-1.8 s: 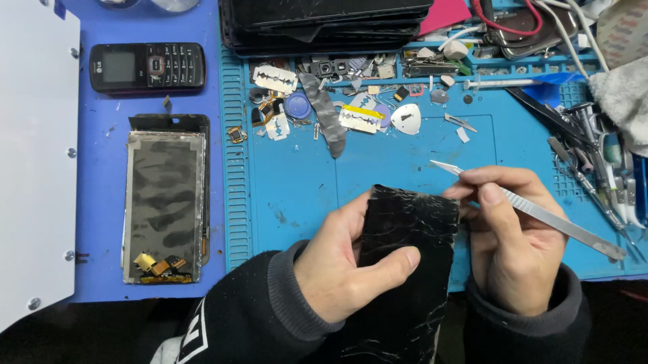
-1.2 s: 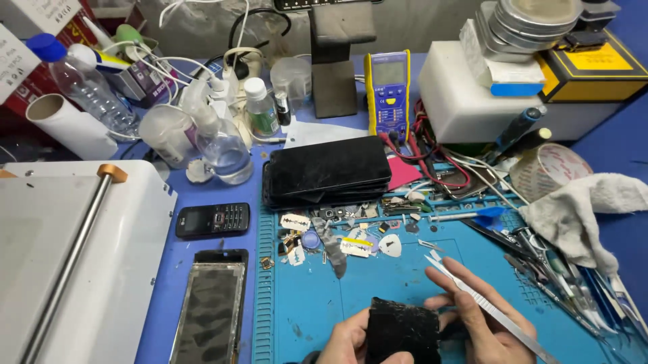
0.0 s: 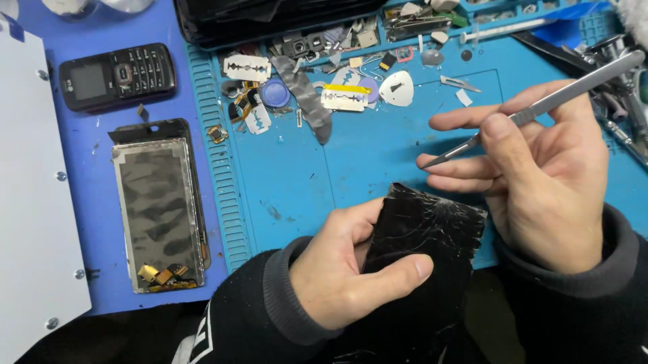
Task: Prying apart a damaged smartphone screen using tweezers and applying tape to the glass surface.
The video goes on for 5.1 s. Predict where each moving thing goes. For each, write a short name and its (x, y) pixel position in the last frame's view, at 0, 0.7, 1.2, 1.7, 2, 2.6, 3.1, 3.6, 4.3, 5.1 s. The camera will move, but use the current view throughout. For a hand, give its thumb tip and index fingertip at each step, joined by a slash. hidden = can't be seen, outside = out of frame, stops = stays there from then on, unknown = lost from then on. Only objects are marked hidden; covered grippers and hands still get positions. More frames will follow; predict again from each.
cracked black phone screen: (417, 283) (417, 272) (419, 270) (420, 269) (420, 268) (420, 267) (422, 274) (424, 278) (419, 271) (416, 269)
metal scalpel: (532, 112) (517, 111) (513, 110) (512, 111) (512, 110) (505, 111) (499, 109) (489, 106) (489, 110) (497, 106)
left hand: (420, 270)/(436, 233) (422, 261)/(436, 230) (423, 261)/(438, 230) (423, 259)/(436, 232) (425, 259)/(437, 232) (420, 255)/(430, 239) (423, 262)/(434, 244) (425, 266)/(443, 243) (423, 255)/(435, 239) (419, 252)/(434, 231)
right hand: (494, 124)/(513, 107) (494, 122)/(501, 97) (491, 124)/(497, 84) (494, 121)/(497, 80) (492, 121)/(495, 80) (488, 122)/(486, 80) (479, 124)/(477, 68) (477, 134)/(488, 51) (472, 131)/(488, 58) (478, 124)/(506, 61)

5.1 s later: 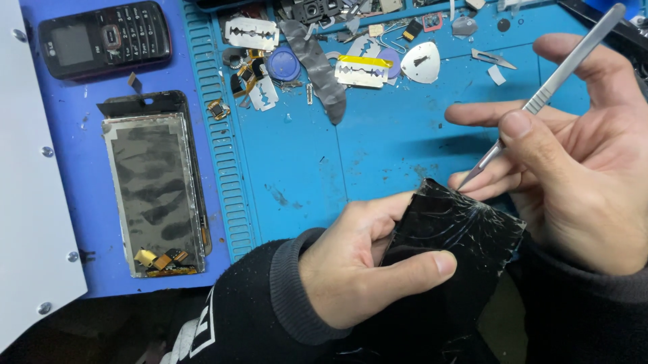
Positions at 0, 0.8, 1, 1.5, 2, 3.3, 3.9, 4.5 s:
metal scalpel: (540, 98) (523, 105) (519, 105) (518, 103) (521, 104) (526, 101) stops
right hand: (514, 118)/(555, 43) (505, 122)/(526, 56) (502, 124)/(522, 59) (496, 127)/(517, 59) (494, 131)/(526, 72) (504, 126)/(526, 50) (505, 126)/(524, 46) (508, 123)/(524, 44)

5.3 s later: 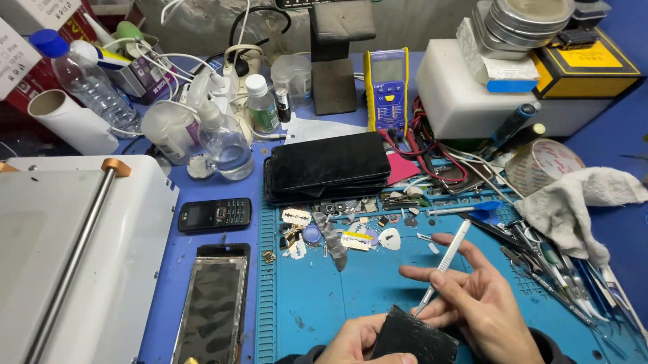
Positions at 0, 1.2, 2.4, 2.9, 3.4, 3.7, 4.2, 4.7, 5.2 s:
cracked black phone screen: (413, 346) (409, 341) outside outside outside outside outside outside outside
metal scalpel: (442, 268) (474, 253) (468, 276) (465, 289) (458, 292) stops
left hand: (409, 357)/(419, 340) (402, 353)/(415, 336) (403, 356)/(416, 336) outside/(414, 346) (397, 360)/(410, 348) (396, 360)/(410, 348) (397, 361)/(412, 347) outside/(413, 355) outside
right hand: (439, 275)/(438, 239) (470, 260)/(473, 238) (479, 273)/(482, 262) (480, 277)/(468, 276) (471, 274)/(467, 277) (470, 273)/(465, 274) (469, 274)/(463, 277) (471, 274)/(467, 278) (473, 272)/(456, 268)

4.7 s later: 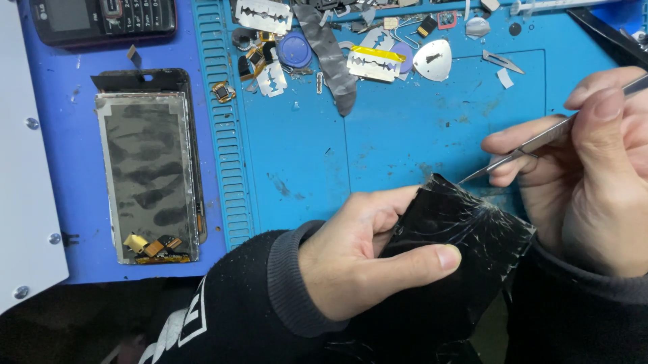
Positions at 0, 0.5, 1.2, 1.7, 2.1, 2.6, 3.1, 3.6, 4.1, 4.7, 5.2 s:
cracked black phone screen: (441, 281) (446, 287) (455, 296) (449, 285) (449, 287) (448, 287) (449, 291) (446, 285) (448, 288) (454, 282) (451, 283)
metal scalpel: (563, 126) (568, 131) (575, 126) (577, 116) (573, 120) (570, 119) (569, 123) (582, 117) (577, 119) (585, 115) (560, 126)
left hand: (444, 262)/(463, 236) (452, 270)/(460, 260) (465, 279)/(483, 264) (459, 266)/(474, 251) (461, 269)/(480, 251) (460, 271)/(476, 256) (461, 271)/(478, 258) (456, 267)/(473, 250) (458, 270)/(469, 256) (460, 263)/(458, 254) (456, 263)/(464, 251)
right hand: (626, 101)/(585, 99) (632, 95)/(581, 80) (611, 87)/(553, 58) (622, 84)/(571, 58) (623, 85)/(568, 60) (612, 87)/(558, 61) (603, 89)/(554, 58) (637, 89)/(578, 58) (629, 86)/(568, 64) (645, 86)/(589, 58) (601, 94)/(552, 70)

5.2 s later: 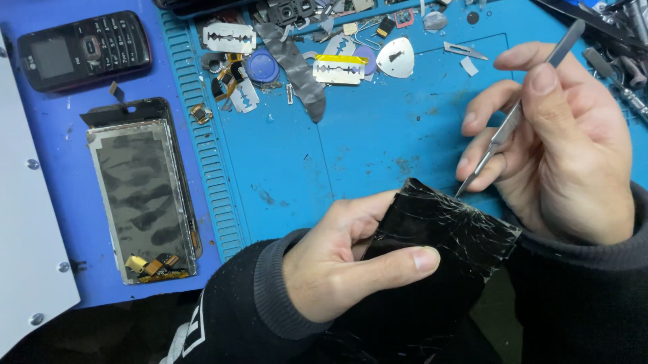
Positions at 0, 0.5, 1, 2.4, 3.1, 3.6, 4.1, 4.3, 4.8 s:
metal scalpel: (519, 109) (519, 112) (525, 104) (550, 110) (555, 104) (550, 107) (551, 110) (545, 112) (543, 110)
left hand: (423, 262)/(431, 249) (425, 265)/(434, 250) (422, 264)/(431, 248) (417, 249)/(435, 221) (419, 254)/(432, 225) (417, 250)/(433, 225) (419, 251)/(434, 226) (420, 254)/(439, 224) (418, 251)/(436, 221)
right hand: (550, 73)/(505, 54) (542, 72)/(492, 54) (552, 74)/(504, 58) (558, 104)/(529, 109) (555, 105)/(525, 109) (544, 109)/(520, 115) (534, 107)/(534, 85) (526, 111)/(533, 95) (522, 109)/(530, 99)

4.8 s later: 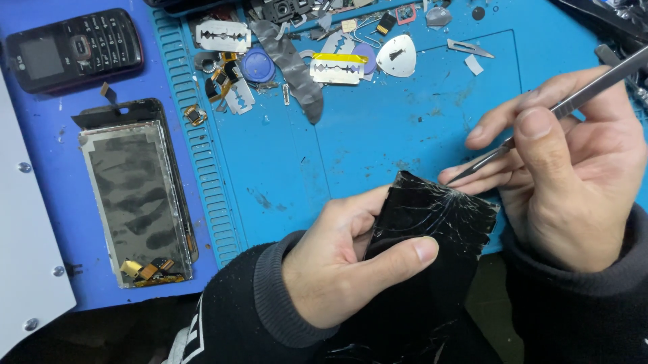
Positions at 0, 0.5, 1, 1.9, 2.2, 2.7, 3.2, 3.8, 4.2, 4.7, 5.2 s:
left hand: (423, 254)/(441, 223) (425, 256)/(443, 227) (423, 253)/(444, 226) (420, 250)/(438, 230) (424, 255)/(439, 235) (422, 256)/(431, 241) (423, 257)/(437, 242) (421, 258)/(436, 237) (420, 251)/(435, 232) (422, 254)/(434, 240) (422, 255)/(432, 242)
right hand: (533, 111)/(540, 101) (532, 114)/(547, 89) (527, 119)/(540, 91) (539, 118)/(550, 79) (535, 117)/(547, 81) (525, 125)/(539, 84) (522, 134)/(537, 90) (527, 132)/(538, 87) (534, 131)/(543, 85) (521, 118)/(530, 77) (517, 124)/(529, 78)

